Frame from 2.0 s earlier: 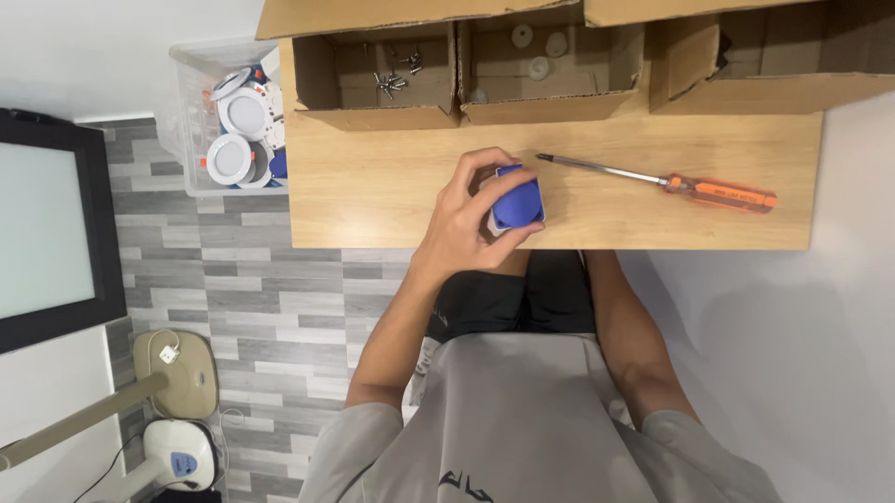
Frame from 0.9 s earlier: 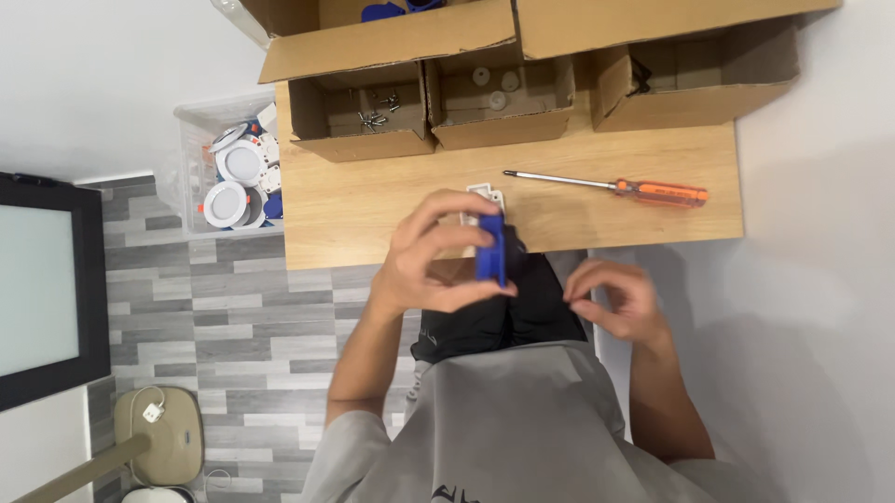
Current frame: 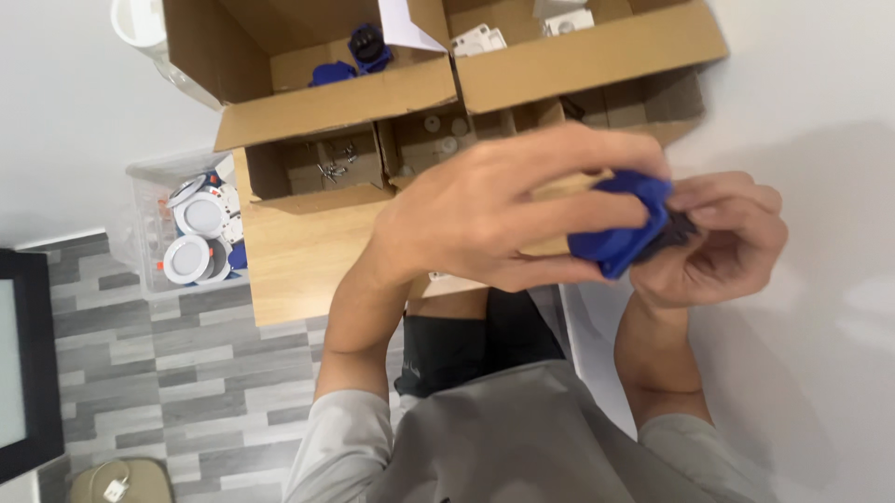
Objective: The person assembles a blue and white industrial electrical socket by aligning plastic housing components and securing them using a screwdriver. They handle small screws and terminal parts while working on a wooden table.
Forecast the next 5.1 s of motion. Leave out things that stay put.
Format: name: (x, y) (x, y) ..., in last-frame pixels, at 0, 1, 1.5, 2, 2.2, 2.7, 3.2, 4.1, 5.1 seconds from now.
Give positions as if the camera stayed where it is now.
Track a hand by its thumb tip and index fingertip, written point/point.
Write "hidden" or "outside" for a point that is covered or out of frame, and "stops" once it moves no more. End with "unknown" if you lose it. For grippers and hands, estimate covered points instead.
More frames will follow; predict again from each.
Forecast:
blue and black socket with flip lid: (632, 224) outside (41, 102) (125, 89) (162, 70) (233, 57) (252, 47) (236, 56) (277, 41)
orange-handled screwdriver: hidden (555, 217) (645, 179) (551, 112) (550, 95) (563, 81) (501, 87) (526, 89) (482, 87)
left hand: (607, 264)/(631, 210) outside/(66, 90) outside/(77, 79) outside/(158, 46) (60, 26)/(210, 41) (159, 1)/(280, 35) outside/(283, 23) outside/(267, 25) outside/(304, 17)
right hand: (711, 212)/(716, 217) (531, 216)/(523, 207) (617, 173)/(605, 161) (538, 73)/(487, 99) (513, 76)/(481, 86) (544, 56)/(489, 77) (517, 55)/(444, 76) (545, 60)/(459, 87) (484, 77)/(436, 76)

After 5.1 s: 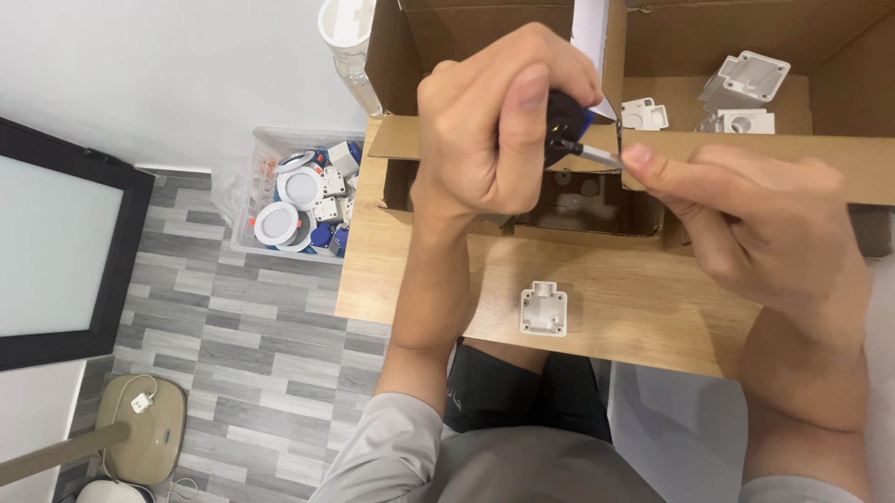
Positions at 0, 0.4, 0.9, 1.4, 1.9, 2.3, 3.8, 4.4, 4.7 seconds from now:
blue and black socket with flip lid: (559, 126) (526, 125) (560, 144) (557, 139) (526, 72) (598, 83) (676, 124) (675, 124) (672, 114)
orange-handled screwdriver: (664, 175) (709, 190) (712, 199) (670, 200) (794, 148) hidden (858, 114) (811, 128) (842, 120)
left hand: (526, 69)/(578, 101) (460, 60)/(545, 86) (507, 64)/(581, 110) (517, 72)/(580, 108) (491, 43)/(518, 49) (657, 129)/(601, 9) (663, 32)/(772, 19) (667, 32)/(782, 26) (656, 20)/(766, 17)
right hand: (679, 171)/(633, 159) (733, 164)/(651, 171) (763, 180)/(644, 191) (721, 188)/(624, 181) (779, 160)/(768, 115) unknown

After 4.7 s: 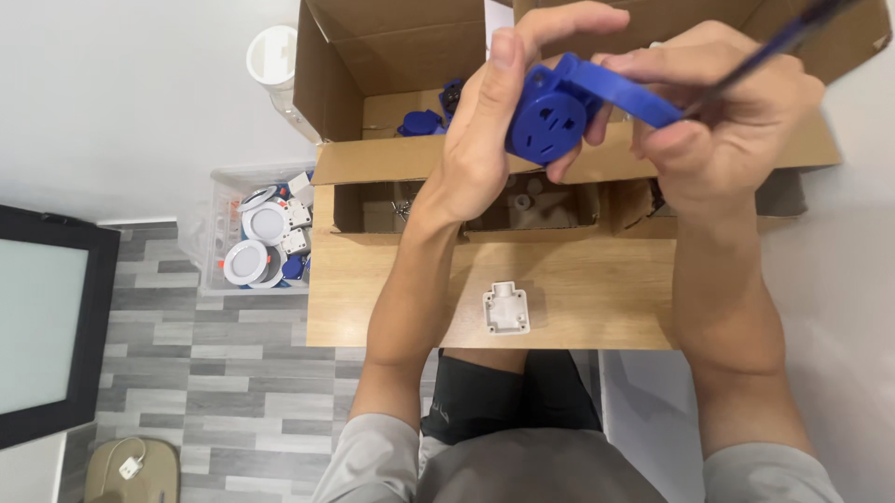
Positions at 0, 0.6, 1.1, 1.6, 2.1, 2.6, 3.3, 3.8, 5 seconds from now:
blue and black socket with flip lid: (554, 117) (551, 130) (537, 90) (539, 114) (549, 101) (549, 110) (568, 108) (574, 102) (549, 107)
orange-handled screwdriver: (696, 105) (671, 146) (669, 135) (663, 143) (683, 137) (679, 144) (721, 156) (697, 141) (666, 144)
left hand: (505, 39)/(619, 21) (507, 77)/(603, 32) (542, 120)/(574, 15) (554, 134)/(565, 54) (564, 135)/(557, 46) (571, 157)/(558, 74) (550, 136)/(564, 44) (544, 139)/(570, 93) (571, 157)/(551, 53)
right hand: (674, 140)/(613, 65) (542, 183)/(607, 69) (569, 151)/(600, 62) (584, 120)/(607, 63) (599, 93)/(609, 70) (593, 126)/(619, 52) (612, 126)/(637, 107) (628, 98)/(643, 41) (587, 118)/(600, 64)

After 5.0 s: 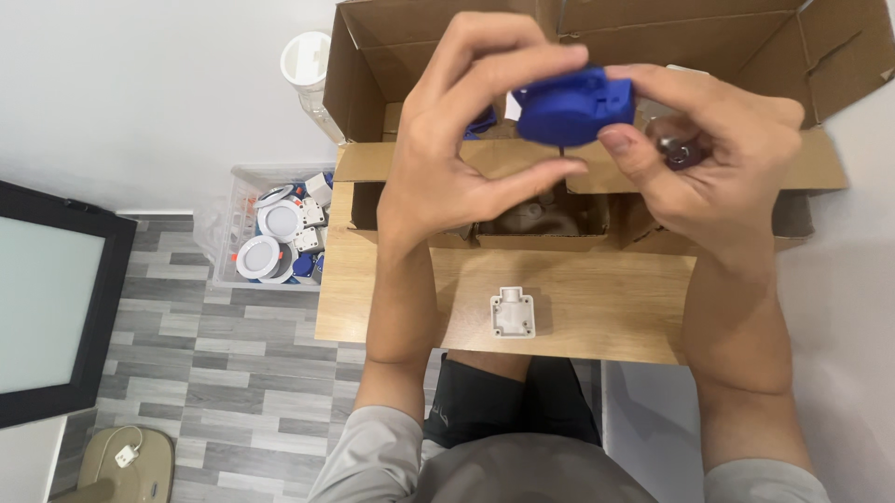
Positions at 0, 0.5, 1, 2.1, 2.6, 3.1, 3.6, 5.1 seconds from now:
blue and black socket with flip lid: (571, 109) (555, 97) (537, 103) (426, 83) hidden hidden hidden hidden
white plastic socket housing: (512, 313) (512, 313) (512, 313) (507, 320) (512, 302) (584, 161) (581, 149) (568, 163)
orange-handled screwdriver: (678, 149) (680, 149) (658, 149) (547, 292) (561, 274) (681, 187) (700, 194) (696, 191)
left hand: (590, 155)/(578, 57) (558, 140)/(545, 47) (546, 124)/(559, 49) (426, 110)/(419, 62) (456, 76)/(434, 48) (559, 157)/(574, 96) (545, 161)/(599, 62) (530, 211)/(582, 66)
right hand: (606, 122)/(619, 74) (616, 123)/(624, 64) (580, 112)/(599, 71) (528, 341)/(516, 302) (532, 327)/(513, 284) (595, 194)/(612, 109) (583, 203)/(650, 113) (589, 217)/(631, 124)

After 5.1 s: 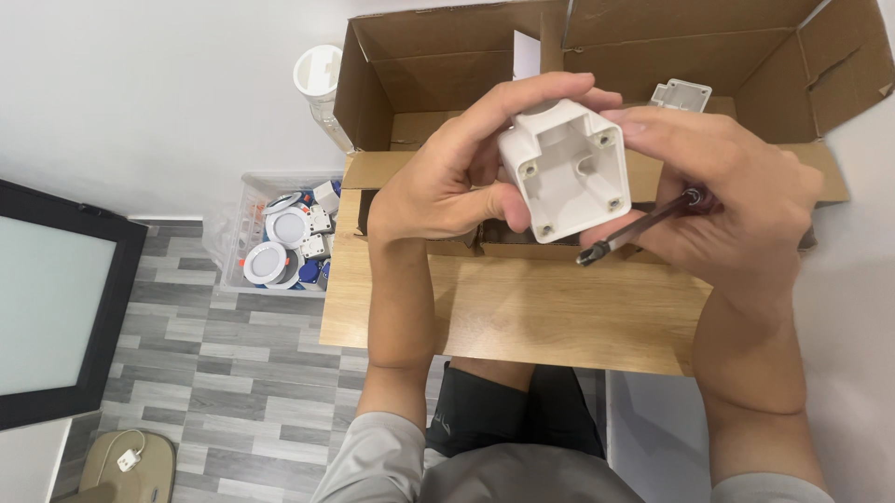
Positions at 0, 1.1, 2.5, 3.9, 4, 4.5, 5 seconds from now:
white plastic socket housing: (566, 172) (558, 148) (550, 135) (548, 138) (548, 138) (543, 141) (533, 149)
orange-handled screwdriver: (689, 200) (658, 204) (649, 181) (643, 179) (644, 180) (642, 181) (643, 192)
left hand: (528, 217)/(579, 80) (566, 194)/(582, 99) (561, 175)/(574, 87) (559, 177)/(577, 95) (557, 177)/(575, 96) (554, 180)/(575, 99) (526, 190)/(554, 99)
right hand: (586, 224)/(627, 136) (564, 207)/(603, 118) (555, 199)/(589, 106) (548, 193)/(585, 124) (548, 193)/(586, 128) (544, 195)/(586, 129) (552, 207)/(570, 116)

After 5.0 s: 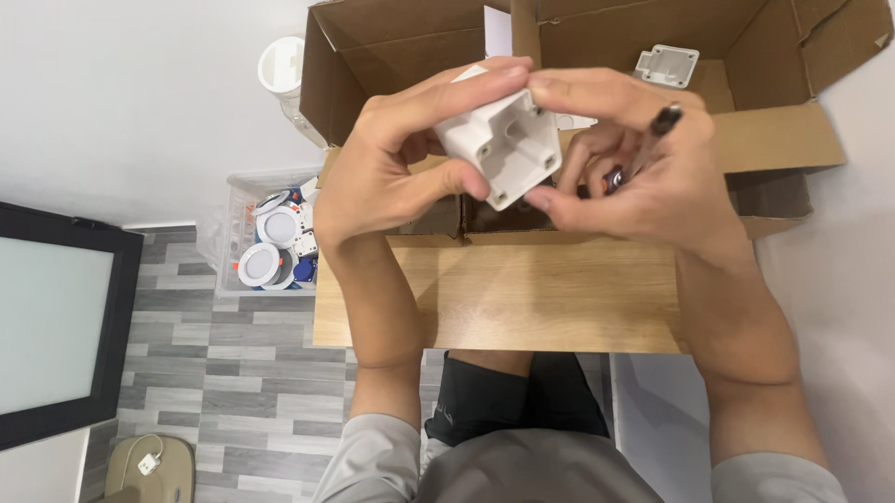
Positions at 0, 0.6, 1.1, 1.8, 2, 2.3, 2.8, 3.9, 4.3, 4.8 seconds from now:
white plastic socket housing: (501, 137) (515, 130) (521, 124) (524, 121) (521, 123) (519, 124) (521, 121) (511, 129) (538, 163) (544, 180)
orange-handled screwdriver: (621, 175) (609, 191) (603, 185) (600, 181) (599, 181) (599, 183) (597, 180) (691, 165) (698, 167) (685, 182)
left hand: (496, 181)/(516, 81) (494, 179)/(523, 66) (514, 165)/(527, 66) (524, 163)/(530, 62) (523, 168)/(530, 64) (513, 166)/(527, 63) (522, 162)/(529, 65) (508, 197)/(449, 107) (563, 207)/(521, 126) (587, 216)/(585, 159)
right hand: (527, 197)/(537, 98) (527, 191)/(548, 87) (526, 185)/(556, 84) (526, 183)/(554, 75) (526, 179)/(554, 79) (526, 184)/(550, 74) (526, 178)/(552, 74) (620, 148)/(579, 75) (627, 154)/(593, 102) (613, 174)/(606, 135)

